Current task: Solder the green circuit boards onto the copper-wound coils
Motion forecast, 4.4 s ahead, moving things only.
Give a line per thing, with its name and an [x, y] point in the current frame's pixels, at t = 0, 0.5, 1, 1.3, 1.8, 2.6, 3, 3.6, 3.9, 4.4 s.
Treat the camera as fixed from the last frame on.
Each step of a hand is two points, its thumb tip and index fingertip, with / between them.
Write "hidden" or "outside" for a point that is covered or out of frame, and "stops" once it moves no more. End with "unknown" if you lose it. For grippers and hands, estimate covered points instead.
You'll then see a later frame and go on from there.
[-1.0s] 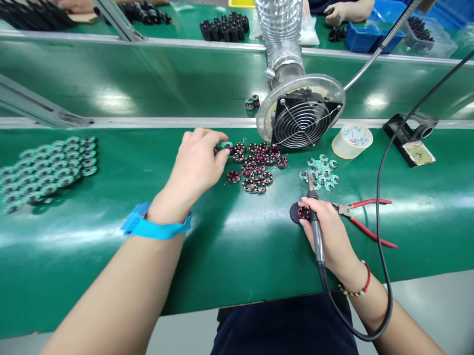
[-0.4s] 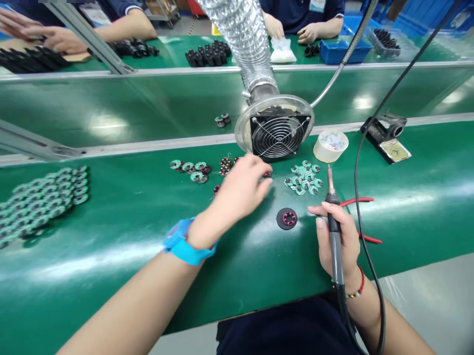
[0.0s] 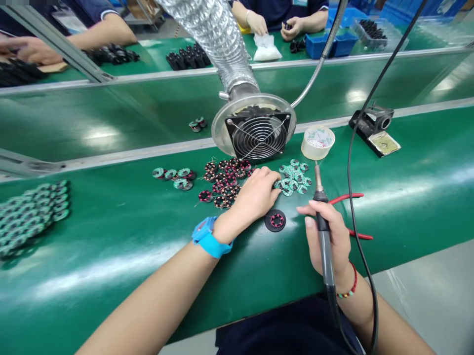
soldering iron: [323, 225] [308, 227] [318, 217] [295, 226] [291, 225] [289, 220] [292, 226] [312, 243] [308, 241] [310, 237]
green ring circuit board: hidden [282, 214] [294, 211] [275, 221] [275, 220] [274, 222] [274, 220] [278, 220] stops
left hand: [278, 188]/[281, 181] [282, 210]/[280, 202] [274, 226]/[281, 216] [273, 225]/[278, 219] [266, 218]/[269, 224] [270, 217]/[271, 223] [267, 217]/[269, 223] stops
right hand: [307, 221]/[307, 204] [289, 228]/[287, 207] [296, 220]/[302, 196] [282, 228]/[274, 208] [281, 225]/[271, 207] [280, 219]/[269, 204] [284, 224]/[273, 209] [303, 247]/[296, 227] [298, 243]/[292, 228] [298, 238]/[296, 215]

